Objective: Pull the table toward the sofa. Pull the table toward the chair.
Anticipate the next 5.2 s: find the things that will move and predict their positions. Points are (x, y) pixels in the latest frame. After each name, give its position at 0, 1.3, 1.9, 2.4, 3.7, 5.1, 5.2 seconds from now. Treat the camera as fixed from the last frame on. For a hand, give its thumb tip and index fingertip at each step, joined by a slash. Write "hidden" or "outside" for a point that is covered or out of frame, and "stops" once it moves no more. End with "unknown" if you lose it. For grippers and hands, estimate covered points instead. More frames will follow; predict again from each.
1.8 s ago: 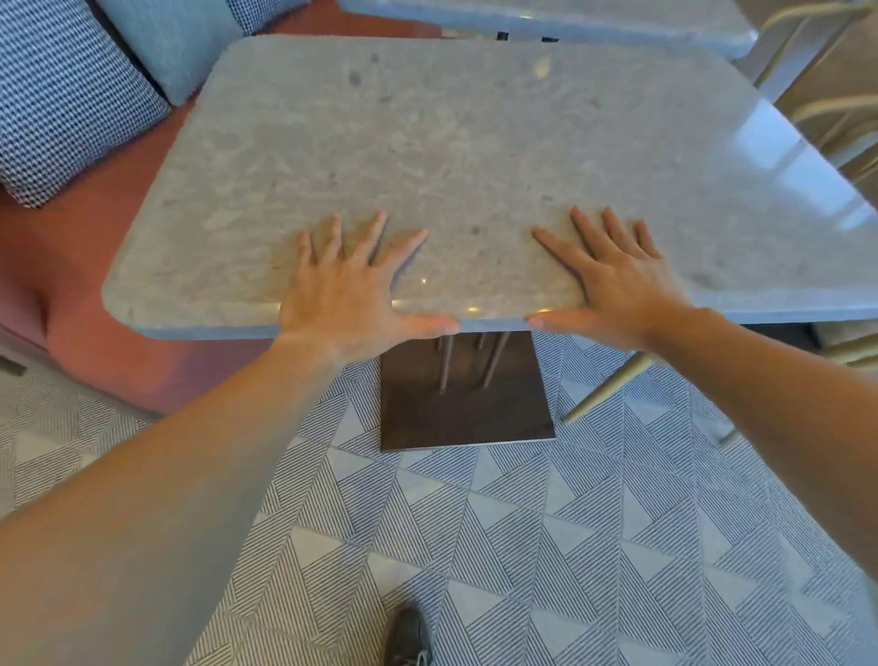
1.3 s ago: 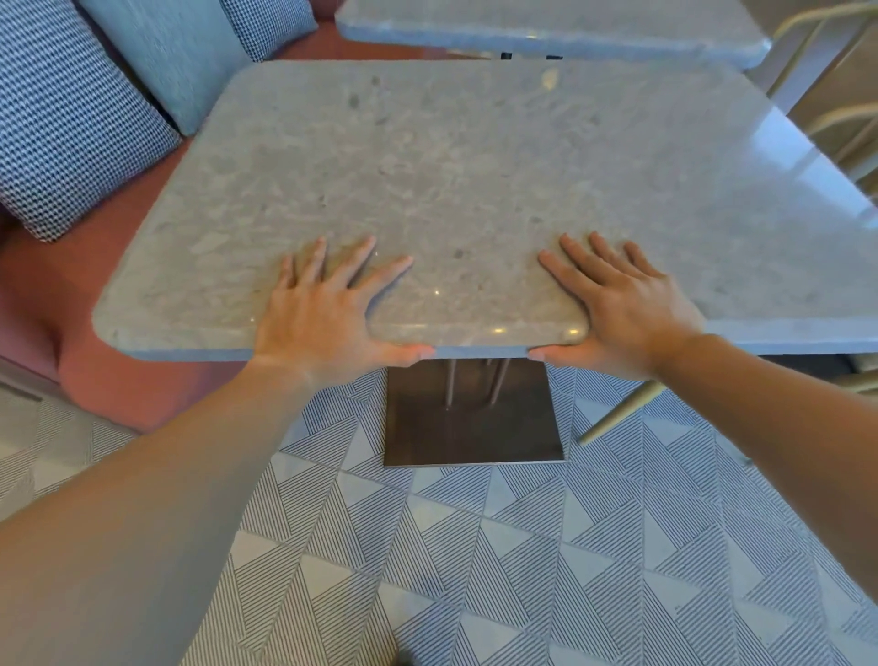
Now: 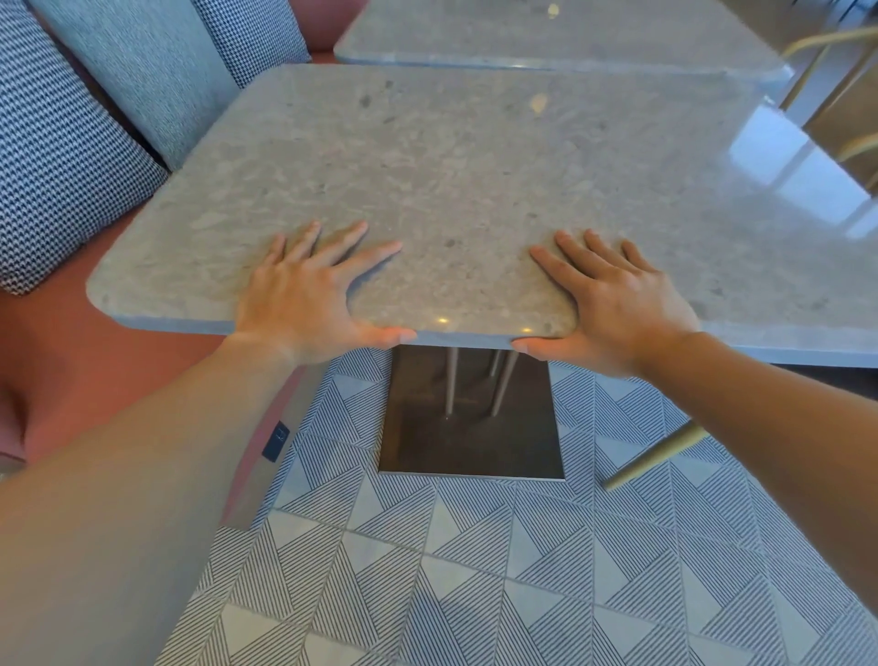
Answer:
gray marble pedestal table: (497, 192) (476, 182) stops
left hand: (414, 331)/(397, 227) (373, 301)/(368, 212) (382, 283)/(386, 214) unknown
right hand: (514, 340)/(534, 249) (464, 315)/(501, 230) (456, 283)/(506, 209) unknown

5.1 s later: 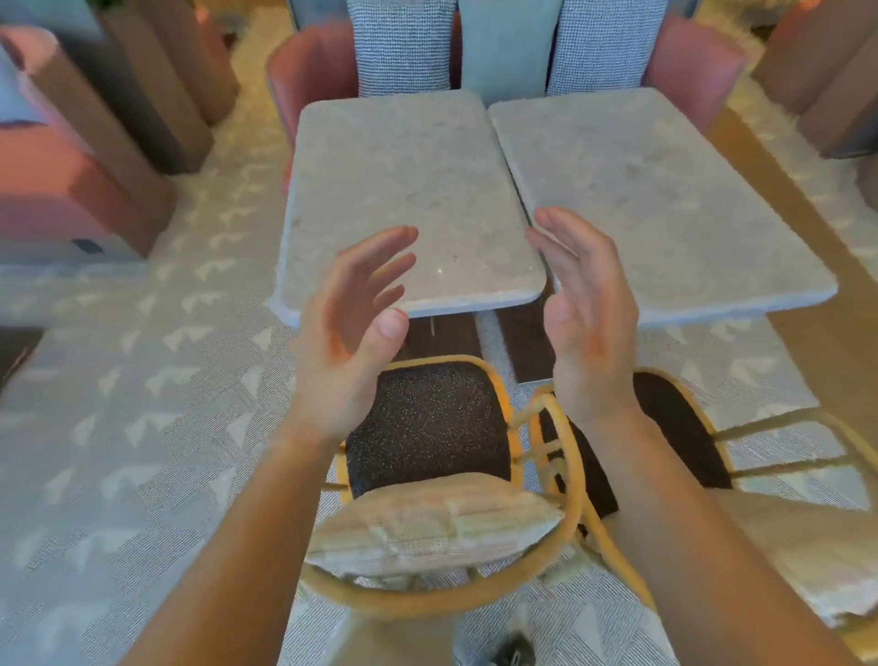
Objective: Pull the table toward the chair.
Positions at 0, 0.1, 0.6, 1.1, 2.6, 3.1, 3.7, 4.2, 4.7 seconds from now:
gray marble pedestal table: (405, 185) (405, 185) (405, 185) (413, 234) (417, 232) (419, 236) (419, 252) (422, 263) (427, 263)
left hand: (405, 288)/(404, 231) (400, 280)/(394, 237) (367, 287)/(392, 298) (381, 291)/(392, 299) (382, 296)/(388, 294) (390, 298)/(391, 299) (390, 324)/(391, 325) (389, 337)/(389, 339) (390, 338)/(389, 340)
right hand: (546, 269)/(543, 220) (533, 259)/(527, 216) (445, 279)/(439, 292) (484, 277)/(479, 283) (485, 277)/(478, 281) (483, 281)/(480, 282) (490, 307)/(486, 306) (492, 319)/(489, 319) (494, 320)/(487, 320)

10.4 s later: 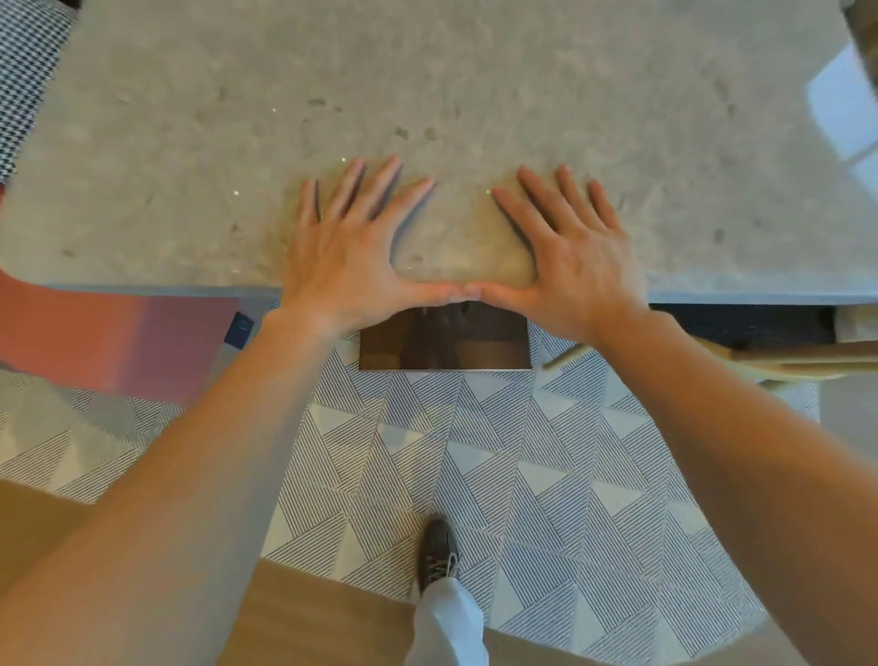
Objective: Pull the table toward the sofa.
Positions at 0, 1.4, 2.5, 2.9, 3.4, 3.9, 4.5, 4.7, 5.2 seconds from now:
gray marble pedestal table: (453, 103) (452, 103) (449, 85) (438, 81) (431, 71) (411, 59) (416, 52) (415, 51) (407, 45)
left hand: (474, 290)/(425, 170) (463, 296)/(428, 164) (437, 277)/(410, 146) (418, 261)/(397, 136) (400, 250)/(387, 127) (381, 234)/(376, 116) (370, 220)/(366, 109) (368, 217)/(364, 106) (356, 207)/(355, 98)
right hand: (465, 285)/(503, 189) (471, 294)/(499, 183) (451, 277)/(482, 175) (424, 261)/(464, 163) (409, 252)/(451, 150) (390, 233)/(439, 136) (379, 224)/(430, 126) (381, 219)/(429, 126) (372, 210)/(421, 118)

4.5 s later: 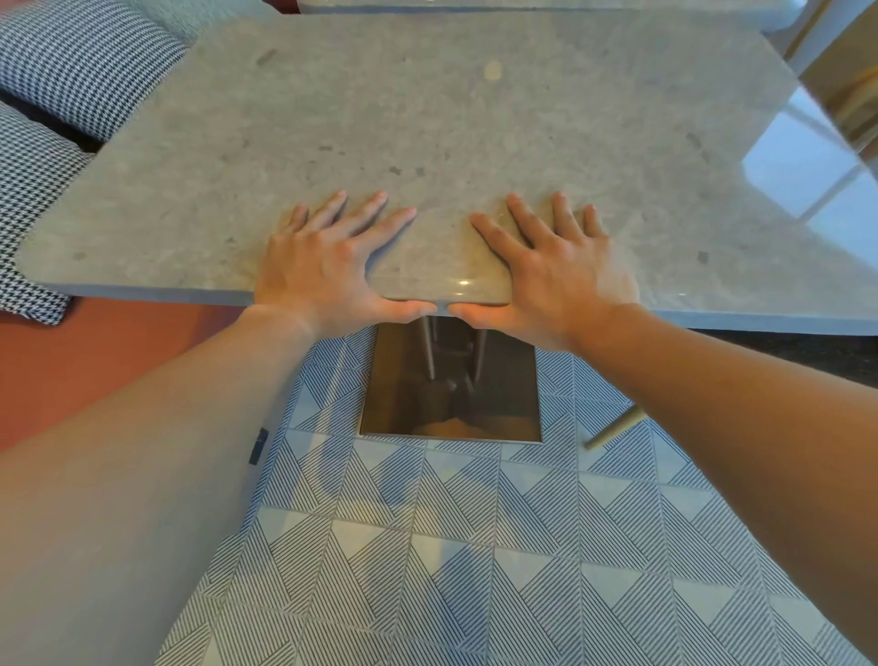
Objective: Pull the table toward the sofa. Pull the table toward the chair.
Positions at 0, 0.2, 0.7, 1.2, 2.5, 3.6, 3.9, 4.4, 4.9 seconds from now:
gray marble pedestal table: (466, 144) (465, 144) (462, 142) (455, 140) (453, 138) (478, 133) (461, 136) (414, 158) (414, 158)
left hand: (436, 305)/(410, 203) (433, 302)/(408, 200) (419, 294)/(399, 195) (407, 289)/(390, 191) (587, 296)/(587, 188) (588, 295)/(588, 193) (588, 288)/(588, 192) unknown
right hand: (450, 308)/(476, 211) (445, 304)/(474, 211) (432, 296)/(465, 205) (418, 285)/(456, 198) (569, 306)/(579, 214) (572, 301)/(581, 211) (580, 288)/(588, 204) unknown

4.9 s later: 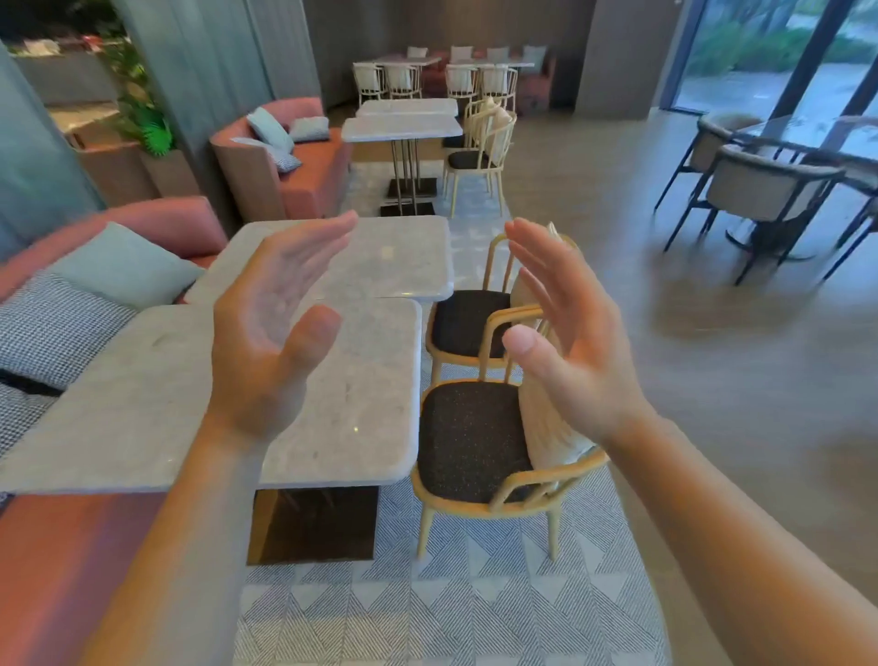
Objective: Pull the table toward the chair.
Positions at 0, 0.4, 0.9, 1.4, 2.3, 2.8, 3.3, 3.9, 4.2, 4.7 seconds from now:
gray marble pedestal table: (226, 384) (226, 384) (226, 384) (226, 384) (226, 384) (226, 384) (274, 413) (263, 414) stops
left hand: (333, 286)/(350, 213) (546, 202)/(515, 168) (638, 123)/(603, 111) (658, 118)/(609, 114) (484, 223)/(447, 249) (424, 369)/(421, 389) (393, 400)/(387, 403) (396, 398)/(385, 407) (395, 395)/(388, 401) (397, 395)/(391, 401)
right hand: (500, 316)/(508, 231) (631, 216)/(600, 168) (675, 134)/(636, 116) (646, 126)/(585, 121) (467, 230)/(439, 231) (422, 336)/(425, 360) (399, 335)/(393, 344) stops

